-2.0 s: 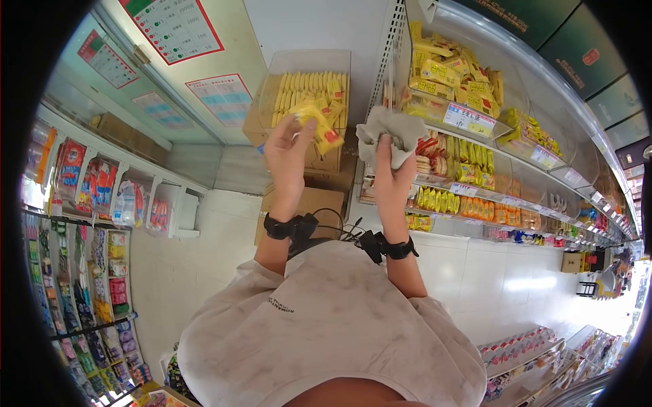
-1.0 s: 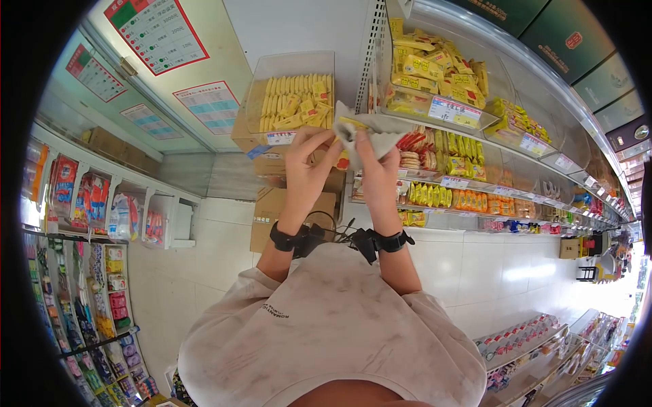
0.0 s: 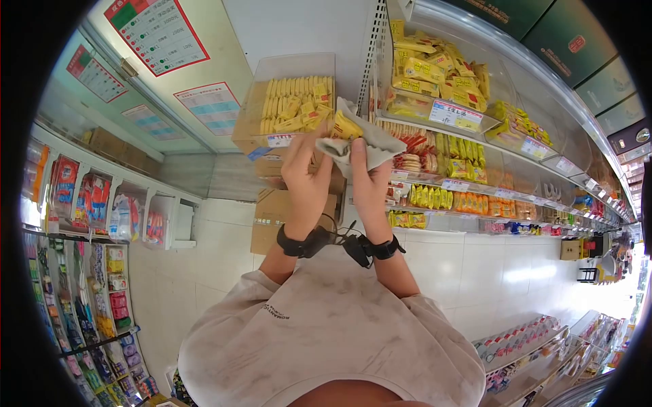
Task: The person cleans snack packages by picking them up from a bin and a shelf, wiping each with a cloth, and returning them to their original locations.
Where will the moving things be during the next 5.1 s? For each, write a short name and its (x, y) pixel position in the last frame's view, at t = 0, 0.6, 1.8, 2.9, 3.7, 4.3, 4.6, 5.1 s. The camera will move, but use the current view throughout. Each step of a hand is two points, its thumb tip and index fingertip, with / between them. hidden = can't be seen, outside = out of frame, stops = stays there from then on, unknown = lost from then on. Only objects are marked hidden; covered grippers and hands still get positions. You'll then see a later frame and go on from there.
grey cleaning cloth: (365, 146) (363, 155) (529, 133) (398, 169) (331, 166) (348, 156) stops
yellow snack packet: (344, 127) (335, 141) (473, 83) stops
yellow snack packet: hidden hidden hidden (308, 102) (329, 135) stops
left hand: (329, 148)/(324, 127) (336, 143)/(337, 146) (471, 90)/(464, 72) (316, 111)/(309, 104) (309, 156)/(319, 144) (324, 143)/(313, 114) (317, 141)/(305, 116) (320, 141)/(302, 120)
right hand: (358, 142)/(349, 139) (351, 158)/(351, 151) (522, 121)/(521, 121) (406, 160)/(401, 149) (329, 158)/(325, 152) (341, 156)/(342, 155) (345, 153)/(344, 150) (336, 157)/(341, 154)

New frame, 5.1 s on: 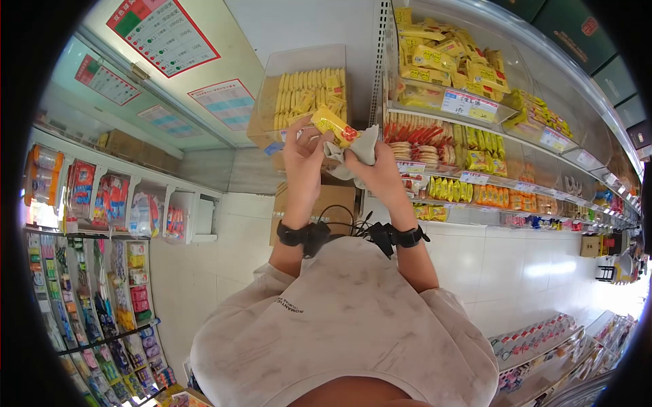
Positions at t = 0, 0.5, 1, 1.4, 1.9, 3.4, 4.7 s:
grey cleaning cloth: (356, 151) (369, 142) (387, 139) (377, 138) (390, 140) (365, 156) (400, 150)
yellow snack packet: (335, 126) (360, 116) (372, 136) (351, 140) (363, 139) (348, 131) hidden
left hand: (328, 136)/(309, 115) (348, 139)/(340, 116) (361, 148)/(361, 128) (355, 152)/(354, 128) (363, 153)/(353, 131) (345, 147)/(342, 130) (362, 150)/(357, 127)
right hand: (346, 151)/(351, 148) (364, 137)/(361, 131) (397, 127)/(388, 125) (390, 131)/(377, 132) (403, 125)/(393, 122) (369, 149)/(369, 147) (400, 154)/(394, 140)

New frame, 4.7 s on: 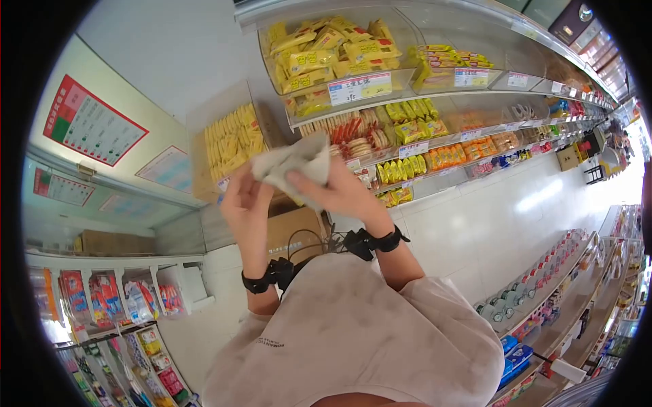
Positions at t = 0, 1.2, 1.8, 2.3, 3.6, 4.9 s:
grey cleaning cloth: (295, 165) (444, 112) (439, 119) (414, 119) (296, 160) (299, 152)
yellow snack packet: hidden (372, 119) (328, 33) hidden hidden hidden
yellow snack packet: hidden hidden hidden hidden (273, 175) (277, 160)
left hand: (269, 178)/(258, 159) (365, 128)/(365, 102) (364, 49)/(352, 43) (334, 83)/(329, 71) (286, 193)/(266, 167) (277, 181)/(264, 157)
right hand: (294, 169)/(289, 157) (433, 107)/(432, 100) (437, 120)/(457, 105) (408, 117)/(408, 106) (285, 156)/(282, 154) (303, 152)/(291, 142)

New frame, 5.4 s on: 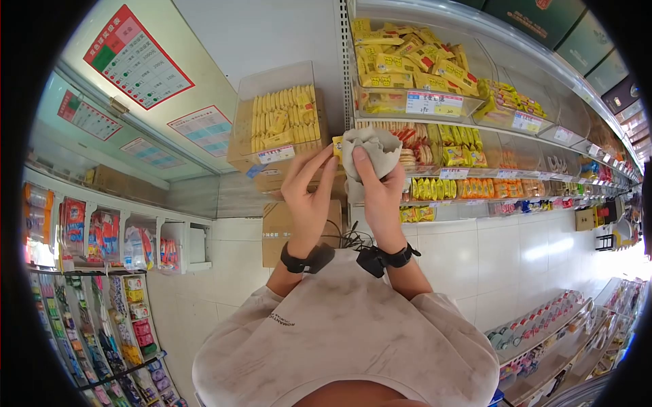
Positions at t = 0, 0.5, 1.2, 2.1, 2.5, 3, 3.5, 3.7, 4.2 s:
grey cleaning cloth: (371, 155) (348, 158) (337, 169) (346, 168) (374, 157) (366, 155) (353, 165) (348, 174) (381, 151)
yellow snack packet: (337, 148) (319, 149) (308, 140) (302, 144) (299, 148) (317, 160) (326, 147) (308, 158) (307, 165)
left hand: (331, 165)/(326, 146) (327, 162)/(318, 141) (305, 157)/(304, 143) (298, 150)/(294, 135) (281, 149)/(277, 134) (309, 153)/(308, 142) (337, 159)/(324, 141) (313, 152)/(309, 139) (302, 150)/(299, 137)
right hand: (360, 153)/(359, 141) (340, 168)/(336, 161) (332, 172)/(330, 167) (331, 169)/(330, 159) (378, 149)/(368, 143) (369, 153)/(353, 153) (337, 176)/(336, 151) (336, 176)/(334, 151) (375, 151)/(378, 135)

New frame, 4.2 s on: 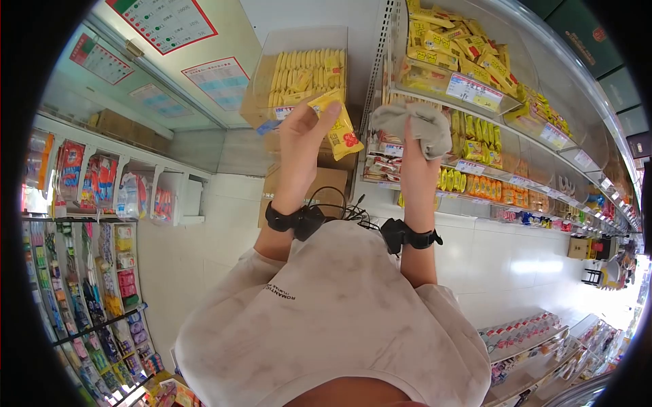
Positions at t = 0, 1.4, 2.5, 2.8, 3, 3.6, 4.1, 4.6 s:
grey cleaning cloth: (416, 126) (480, 128) (522, 87) (519, 128) (518, 138) (420, 123) (396, 116) (385, 125)
yellow snack packet: (337, 124) (421, 93) (481, 49) hidden hidden hidden hidden hidden
left hand: (336, 107)/(333, 93) (413, 104)/(404, 73) (486, 90)/(494, 55) (491, 80)/(474, 41) (487, 64)/(465, 34) (337, 67)/(336, 72) (305, 84)/(295, 88) (313, 78)/(304, 70)
right hand: (410, 125)/(415, 109) (450, 119)/(471, 97) (518, 82)/(537, 78) (522, 114)/(533, 111) (517, 124)/(528, 119) (419, 133)/(426, 103) (399, 124)/(400, 100) (387, 129)/(386, 108)

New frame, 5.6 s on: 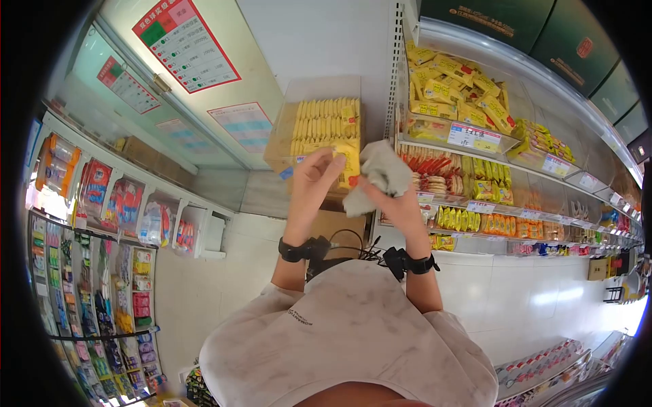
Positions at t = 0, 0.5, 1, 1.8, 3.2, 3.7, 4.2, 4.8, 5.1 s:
grey cleaning cloth: (380, 175) (384, 186) (394, 195) (380, 189) (381, 170) (393, 171) (411, 164) (398, 162) (405, 161)
yellow snack packet: (346, 165) (356, 158) (359, 176) (350, 164) (361, 168) (366, 159) (389, 158) (387, 170) (384, 168)
left hand: (340, 159)/(338, 151) (349, 156)/(344, 139) (329, 157)/(337, 150) (324, 148)/(327, 144) (352, 158)/(352, 155) (364, 164)/(358, 147) (383, 178)/(383, 154) (382, 183)/(383, 162) (381, 173)/(380, 159)
right hand: (365, 179)/(370, 159) (368, 182)/(373, 169) (375, 199)/(379, 185) (361, 190)/(370, 171) (366, 183)/(370, 163) (381, 173)/(383, 158) (398, 169)/(399, 157) (397, 169)/(390, 161) (395, 166)/(396, 156)

